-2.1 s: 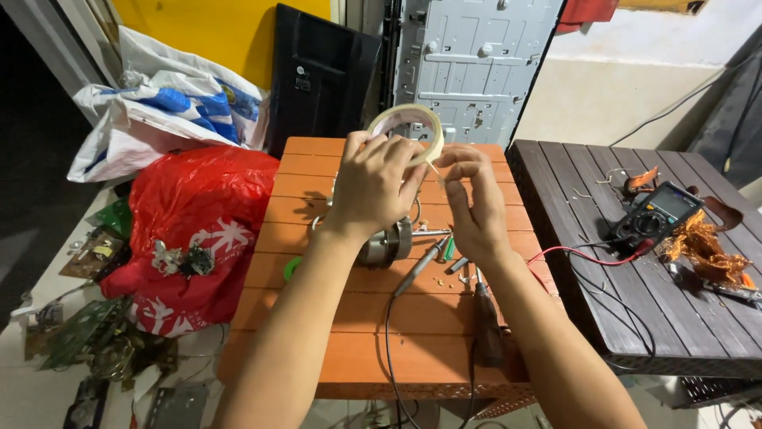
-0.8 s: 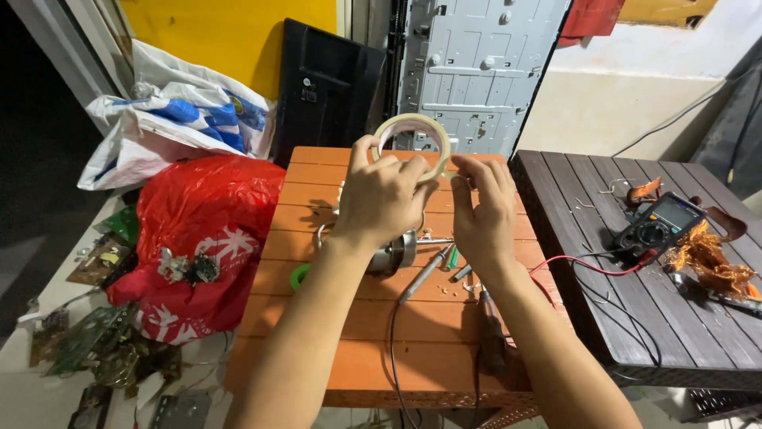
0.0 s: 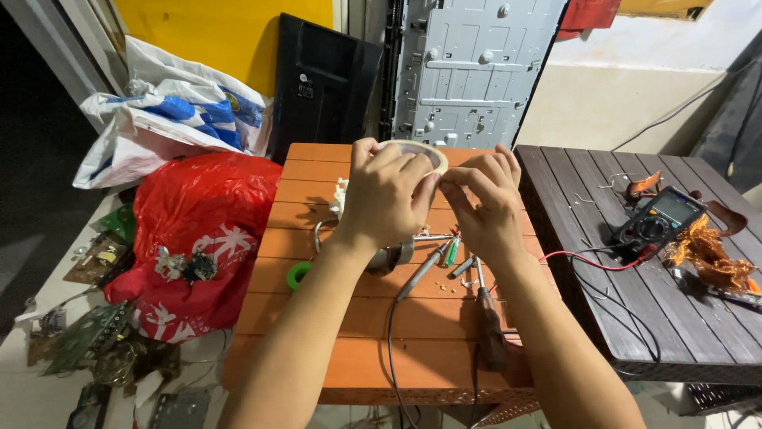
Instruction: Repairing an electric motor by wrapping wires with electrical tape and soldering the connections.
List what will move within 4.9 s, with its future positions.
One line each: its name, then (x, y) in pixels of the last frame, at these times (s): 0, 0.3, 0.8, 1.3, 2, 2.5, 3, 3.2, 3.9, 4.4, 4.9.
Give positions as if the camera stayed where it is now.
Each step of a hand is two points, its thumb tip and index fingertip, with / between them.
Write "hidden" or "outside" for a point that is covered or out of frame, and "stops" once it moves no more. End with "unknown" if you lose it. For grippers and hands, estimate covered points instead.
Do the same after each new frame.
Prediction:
roll of cream masking tape: (412, 161) (427, 169) (435, 194) (504, 172) (571, 203) stops
short strip of masking tape: hidden hidden (470, 180) (532, 124) (564, 283) (573, 335) (479, 227) (400, 204) (395, 189) (395, 179) (406, 177)
left hand: (437, 173)/(430, 176) (435, 171)/(431, 180) (457, 191)/(436, 190) (370, 217)/(347, 164) (237, 313)/(257, 298) (239, 333)/(257, 300) (328, 272)/(324, 239) (369, 243)/(362, 234) (391, 226)/(389, 219) (393, 214)/(386, 212) (390, 209)/(389, 217)
right hand: (441, 177)/(444, 177) (443, 177)/(444, 179) (486, 177)/(483, 182) (536, 124)/(538, 119) (573, 288)/(575, 276) (581, 340)/(584, 338) (472, 235)/(476, 221) (390, 221)/(396, 190) (388, 212)/(391, 179) (397, 198)/(395, 171) (399, 194)/(406, 167)

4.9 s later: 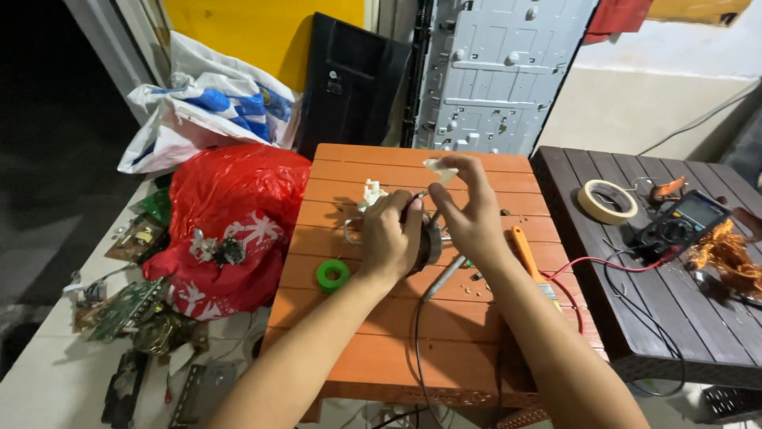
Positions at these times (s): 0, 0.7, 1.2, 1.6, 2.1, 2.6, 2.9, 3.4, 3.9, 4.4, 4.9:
short strip of masking tape: (439, 169) (430, 166) (430, 181) (420, 195) (415, 198) stops
left hand: (421, 201)/(419, 209) (414, 202)/(420, 203) (411, 202)/(420, 204) (412, 201)/(417, 207) (413, 201)/(416, 207) (413, 203)/(415, 213) (412, 204)/(413, 220) (411, 200)/(415, 202) (407, 197)/(414, 203) (406, 197)/(406, 203) (410, 204)/(408, 200)
right hand: (431, 185)/(440, 160) (460, 195)/(439, 153) (431, 191)/(436, 175) (425, 198)/(436, 158) (420, 198)/(417, 195) (413, 200)/(416, 177) (411, 199)/(413, 189) (410, 197)/(413, 194) (413, 201)/(413, 193) (413, 201)/(411, 182) (420, 200)/(416, 175)

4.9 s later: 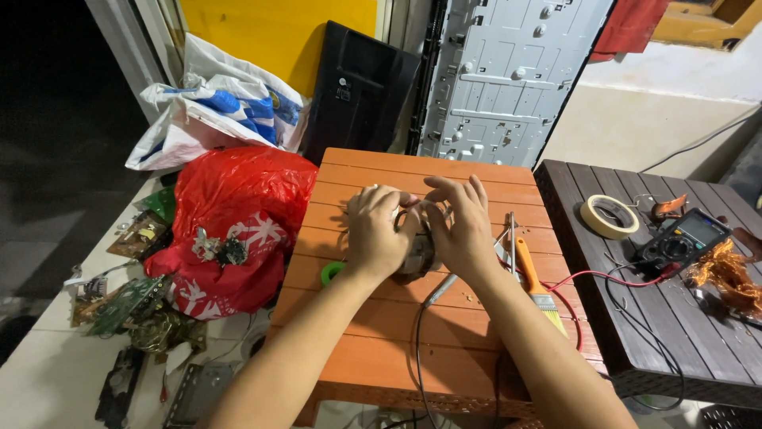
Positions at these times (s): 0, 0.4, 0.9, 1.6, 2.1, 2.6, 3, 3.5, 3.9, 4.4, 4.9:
left hand: (418, 207)/(417, 203) (419, 203)/(414, 202) (410, 200)/(408, 198) (417, 208)/(418, 199) (422, 211)/(407, 184) (430, 209)/(421, 205) (430, 214)/(429, 209) (417, 217)/(434, 215) (422, 208)/(424, 199) stops
right hand: (428, 203)/(426, 179) (424, 201)/(425, 188) (430, 203)/(432, 180) (420, 204)/(422, 202) (426, 205)/(425, 209) (425, 206)/(429, 206) (428, 204)/(432, 202) (439, 199)/(428, 204) (427, 202)/(426, 200) (425, 202)/(424, 201) (430, 198)/(428, 195)

